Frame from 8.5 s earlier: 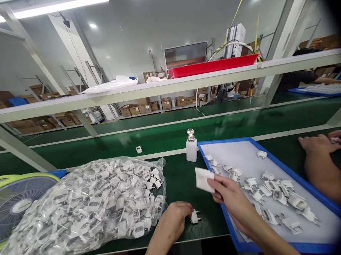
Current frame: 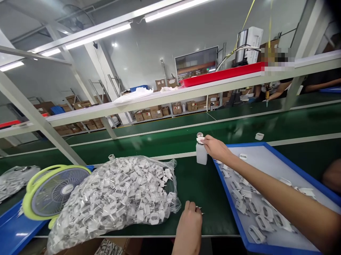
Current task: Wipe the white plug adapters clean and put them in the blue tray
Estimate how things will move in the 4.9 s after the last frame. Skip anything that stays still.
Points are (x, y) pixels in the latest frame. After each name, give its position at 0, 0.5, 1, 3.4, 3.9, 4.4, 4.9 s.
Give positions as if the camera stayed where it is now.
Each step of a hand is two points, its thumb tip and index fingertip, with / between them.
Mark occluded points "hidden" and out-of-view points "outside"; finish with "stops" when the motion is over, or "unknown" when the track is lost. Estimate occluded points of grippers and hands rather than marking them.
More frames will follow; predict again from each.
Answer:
white wiping cloth: (201, 140) (202, 199) (205, 217) (218, 216) (220, 222) (222, 228) (220, 223)
white plug adapter: (198, 210) (198, 211) (198, 213) (207, 218) (206, 214) (209, 218) (211, 217)
left hand: (193, 219)/(201, 214) (196, 217)/(199, 205) (196, 218)/(200, 207) (205, 220)/(207, 218) (203, 218)/(209, 216) (215, 229)/(207, 213) (211, 232)/(209, 212)
right hand: (201, 147)/(202, 143) (207, 206)/(201, 211) (212, 232)/(196, 213) (220, 219)/(215, 228) unknown

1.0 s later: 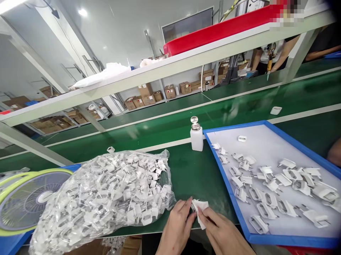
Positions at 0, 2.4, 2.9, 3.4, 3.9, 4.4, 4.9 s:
white wiping cloth: (202, 211) (217, 218) (219, 225) (221, 231) (219, 225) (221, 228) (222, 227)
white plug adapter: (194, 206) (204, 220) (203, 215) (206, 219) (208, 219) (209, 221) (210, 221)
left hand: (192, 212)/(196, 199) (202, 226)/(204, 218) (199, 221)/(207, 215) (214, 234)/(203, 213) (209, 234)/(206, 216) (211, 237)/(208, 222) (209, 237)/(211, 222)
right hand: (210, 225)/(192, 208) (220, 224)/(214, 230) unknown

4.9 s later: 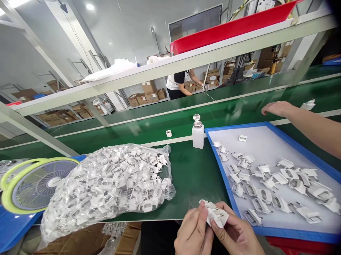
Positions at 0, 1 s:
white wiping cloth: (217, 215) (224, 212)
white plug adapter: (207, 209) (194, 203)
left hand: (205, 223)/(207, 209) (195, 210)/(198, 201)
right hand: (212, 222)/(202, 219) (226, 208)/(224, 218)

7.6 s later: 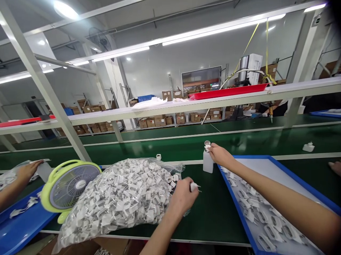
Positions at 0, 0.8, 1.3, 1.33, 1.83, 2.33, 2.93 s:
white wiping cloth: (208, 147) (216, 177) (211, 215) (212, 215) (210, 211) (214, 223) (223, 229)
white plug adapter: (193, 187) (207, 215) (205, 218) (205, 218) (206, 217) (206, 220) (213, 216)
left hand: (196, 188)/(194, 188) (210, 225)/(205, 206) (206, 222)/(210, 212) (206, 222)/(209, 212) (207, 222)/(210, 212) (208, 225)/(212, 221) (215, 221)/(214, 215)
right hand: (207, 156)/(208, 151) (215, 175)/(216, 180) (216, 228)/(205, 212) (217, 230)/(205, 213) (214, 217)/(204, 213) (219, 240)/(207, 220) (219, 240)/(214, 229)

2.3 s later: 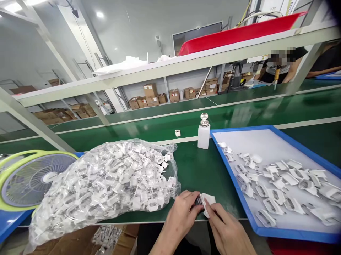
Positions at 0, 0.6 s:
white wiping cloth: (208, 203) (218, 212)
white plug adapter: (199, 200) (207, 200)
left hand: (201, 205)/(206, 200) (210, 206)/(208, 197)
right hand: (213, 219)/(200, 201) (214, 226)/(208, 213)

